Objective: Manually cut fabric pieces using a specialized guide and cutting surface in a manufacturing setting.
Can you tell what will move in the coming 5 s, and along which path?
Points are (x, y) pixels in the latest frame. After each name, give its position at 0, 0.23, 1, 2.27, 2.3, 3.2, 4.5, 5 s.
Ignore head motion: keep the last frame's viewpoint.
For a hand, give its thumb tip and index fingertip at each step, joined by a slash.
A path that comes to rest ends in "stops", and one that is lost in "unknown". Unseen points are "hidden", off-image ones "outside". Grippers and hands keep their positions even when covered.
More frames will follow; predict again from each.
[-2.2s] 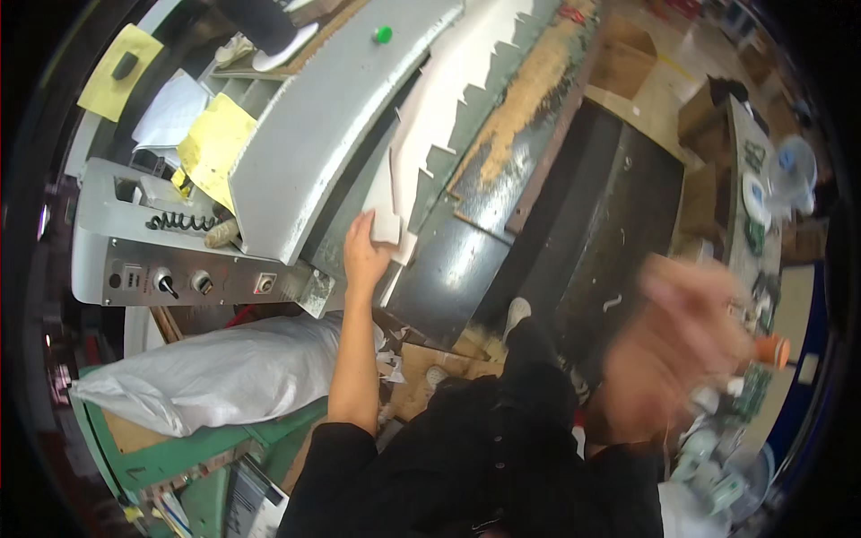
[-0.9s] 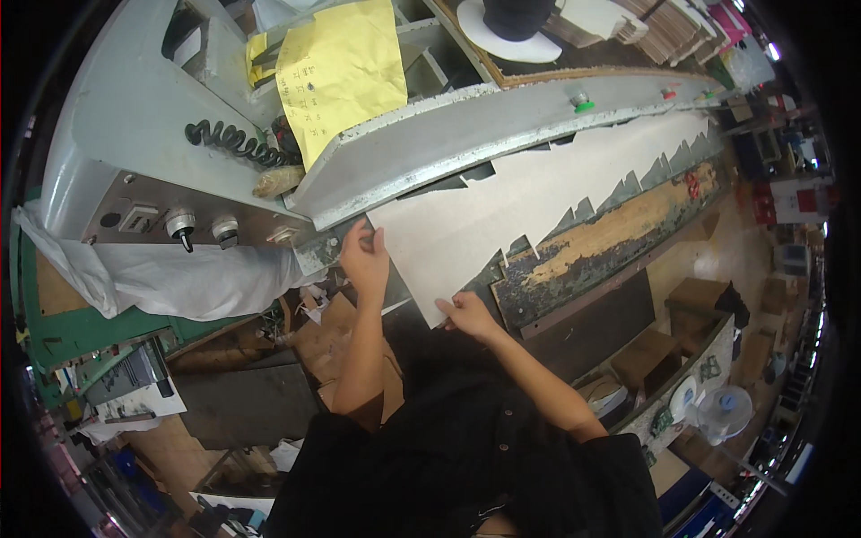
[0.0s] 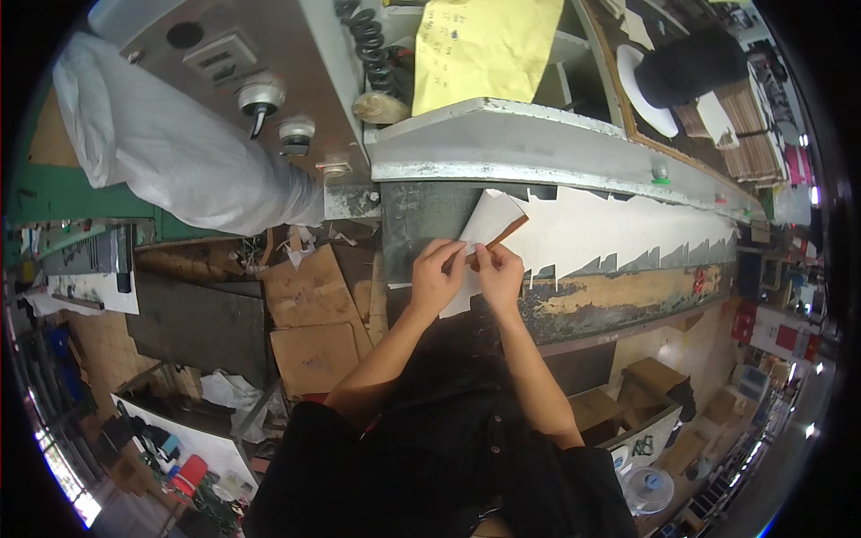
long white fabric sheet with jagged edges: (592, 229) (597, 232) (616, 225) (692, 249) (694, 249) (702, 247) (612, 234) (606, 223)
left hand: (461, 253)/(462, 242) (465, 252)/(459, 238) (468, 253)/(457, 235) (725, 278)/(729, 274) (727, 277)/(732, 274) (722, 245)/(721, 237) (452, 267)/(407, 274) (413, 240)/(391, 246)
right hand: (477, 244)/(474, 251) (471, 249)/(464, 247) (678, 256)/(683, 260) (719, 273)/(715, 278) (720, 269)/(716, 273) (721, 262)/(716, 264) (695, 250)/(690, 251) (685, 238)/(682, 243)

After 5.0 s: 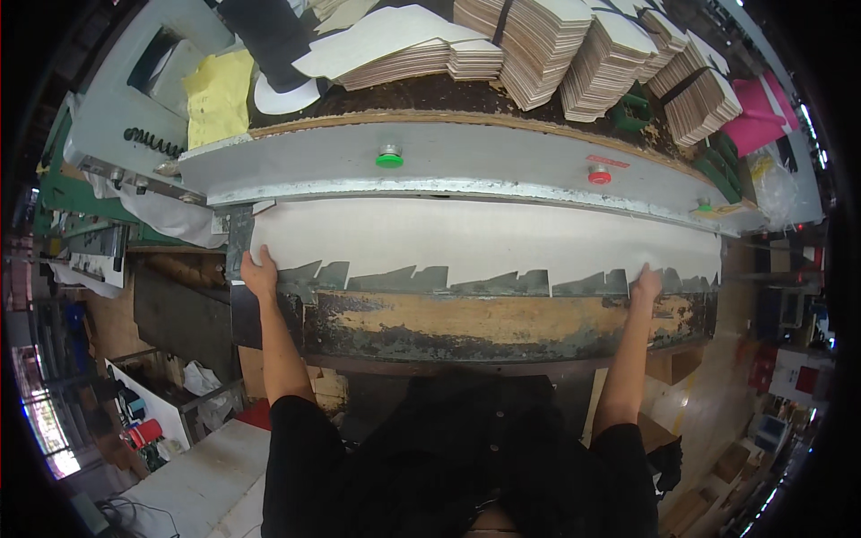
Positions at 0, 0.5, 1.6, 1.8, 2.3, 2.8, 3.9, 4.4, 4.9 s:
long white fabric sheet with jagged edges: (484, 238) (490, 241) (522, 230) stops
wide green cutting die: (717, 172) (717, 172) (717, 172) (717, 172) (717, 172) (703, 139) (318, 226) (326, 230) (326, 223)
left hand: (267, 243)/(257, 247) (376, 247)/(364, 216) (481, 348)/(479, 338) (479, 349)/(476, 340) (681, 249)/(691, 227) (736, 204)/(740, 137) (298, 264)/(302, 238) (306, 269)/(302, 264) (320, 257)/(293, 224)
right hand: (647, 264)/(646, 272) (610, 248)/(634, 243) (585, 169)/(594, 181) (579, 169)/(587, 182) (529, 341)/(535, 337) (530, 355)/(535, 349) (337, 269)/(350, 233) (325, 262)/(338, 214) (330, 251)/(350, 199)

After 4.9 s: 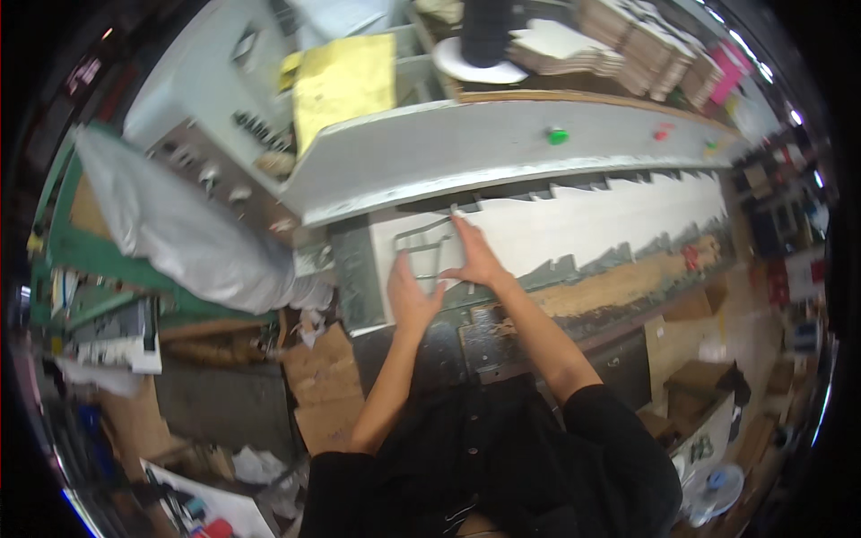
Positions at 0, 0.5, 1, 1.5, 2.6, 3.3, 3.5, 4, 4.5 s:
wide green cutting die: (428, 249) (490, 200) outside (484, 13) hidden hidden hidden hidden hidden
narrow green cutting die: (669, 93) (669, 93) (669, 93) (658, 85) (417, 263) (422, 267) (422, 266) (412, 263) (411, 266)
left hand: (442, 282)/(406, 252) (511, 248)/(464, 180) (534, 1)/outside (515, 11)/outside (417, 330)/(409, 323) (302, 250)/(270, 242) (280, 204)/(258, 211) (415, 304)/(398, 275) (412, 308)/(399, 280)
right hand: (445, 274)/(457, 217) (479, 273)/(487, 241) (583, 236)/(588, 219) (652, 95)/(665, 85) (445, 248)/(439, 234) (431, 298)/(427, 270) (431, 296)/(427, 263) (422, 294)/(421, 266) (423, 297)/(421, 272)

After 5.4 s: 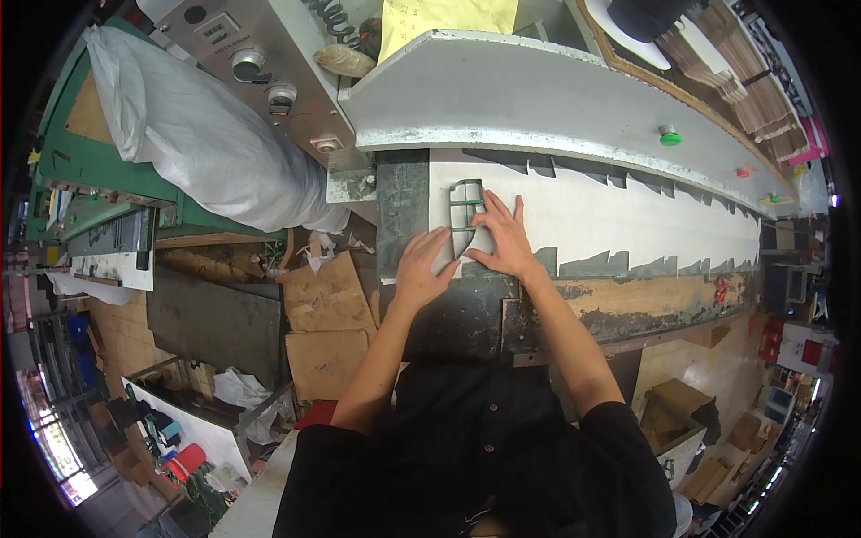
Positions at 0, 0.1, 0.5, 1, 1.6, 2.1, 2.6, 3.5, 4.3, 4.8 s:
narrow green cutting die: (465, 215) (466, 215) (481, 218) (457, 220) (464, 214) (463, 172) stops
worn sliding press table: (603, 297) (603, 297) (603, 297) (603, 297) (603, 297) (589, 245) (606, 225) (601, 214) (617, 206) (620, 257)
right hand: (468, 253)/(475, 224) (467, 253)/(475, 225) (480, 247)/(491, 223) (473, 253)/(475, 225) (464, 254)/(470, 227) (630, 137)/(625, 162) (733, 173)/(741, 185) (591, 196)/(593, 201) (550, 258)/(567, 240) (542, 280)/(552, 265)

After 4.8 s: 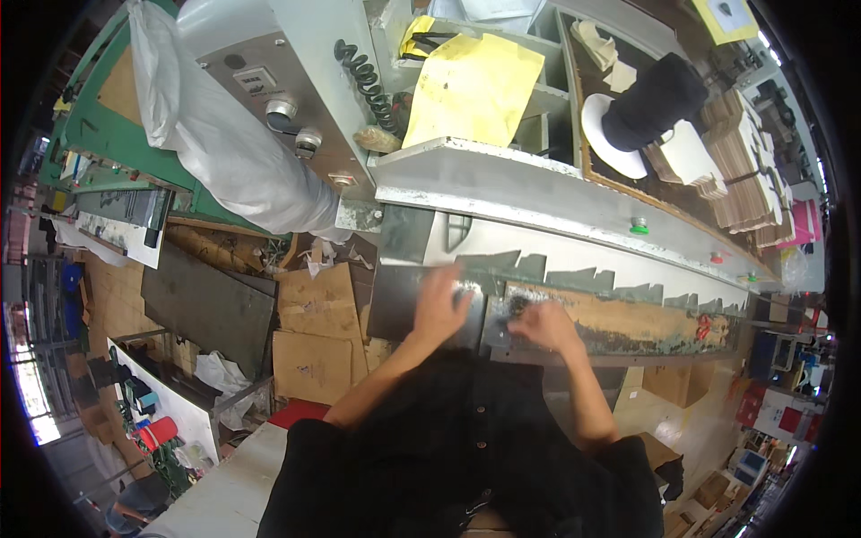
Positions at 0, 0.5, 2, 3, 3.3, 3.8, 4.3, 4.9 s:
narrow green cutting die: (457, 231) (475, 268) (482, 259) hidden hidden (484, 254) (509, 276) (505, 268)
worn sliding press table: (585, 319) (569, 355) (569, 355) (596, 294) (596, 294) (579, 355) stops
left hand: (475, 305)/(469, 277) (450, 333)/(441, 296) (461, 315)/(461, 281) (510, 329)/(516, 313) (507, 325)/(513, 310) (472, 318)/(458, 275) (462, 339)/(453, 299) (488, 340)/(487, 292)
right hand: (514, 327)/(526, 315) (470, 281)/(487, 255) (480, 290)/(494, 280) (521, 331)/(535, 314) (521, 327)/(534, 313) (498, 267)/(483, 253) (497, 272)/(522, 253) (498, 303)/(507, 277)

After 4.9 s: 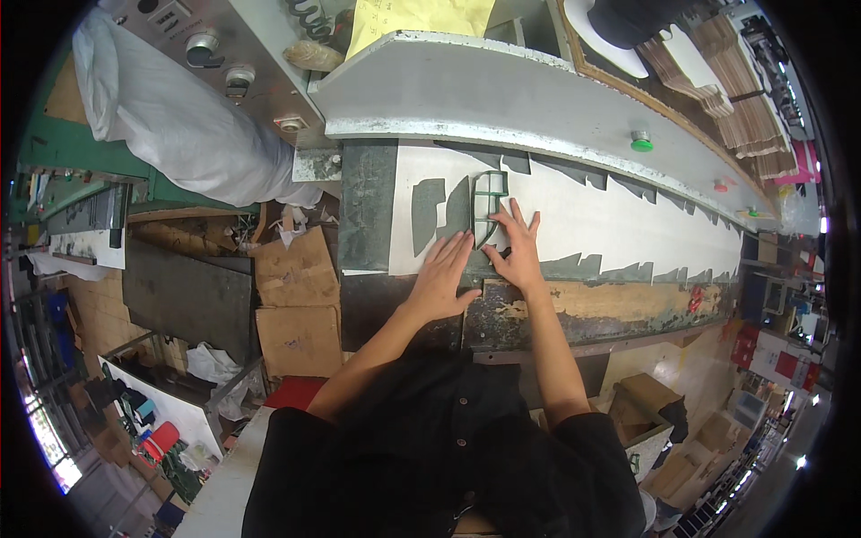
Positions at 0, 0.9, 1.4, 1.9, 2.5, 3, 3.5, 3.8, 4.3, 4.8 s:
narrow green cutting die: (488, 206) (488, 165) hidden hidden (506, 206) (513, 236) (518, 206) stops
worn sliding press table: (581, 303) (585, 260) (598, 240) (585, 232) (589, 297) stops
small stack of white cut fabric pieces: hidden hidden hidden hidden hidden (492, 228) (412, 224) stops
left hand: (477, 290)/(470, 234) (493, 314)/(500, 289) (500, 288)/(505, 269) (496, 284)/(503, 266) (481, 286)/(467, 234) (498, 230)/(494, 227) (485, 246)/(480, 215) (495, 256)/(494, 229) (499, 262)/(497, 232) (501, 261)/(498, 230)
right hand: (484, 247)/(492, 216) (597, 131)/(596, 159) (510, 281)/(522, 269) (505, 285)/(519, 269) (502, 211)/(517, 186) (507, 258)/(500, 238) (521, 242)/(516, 228) (506, 244)/(516, 236) (511, 247)/(521, 238) (512, 246)/(524, 239)

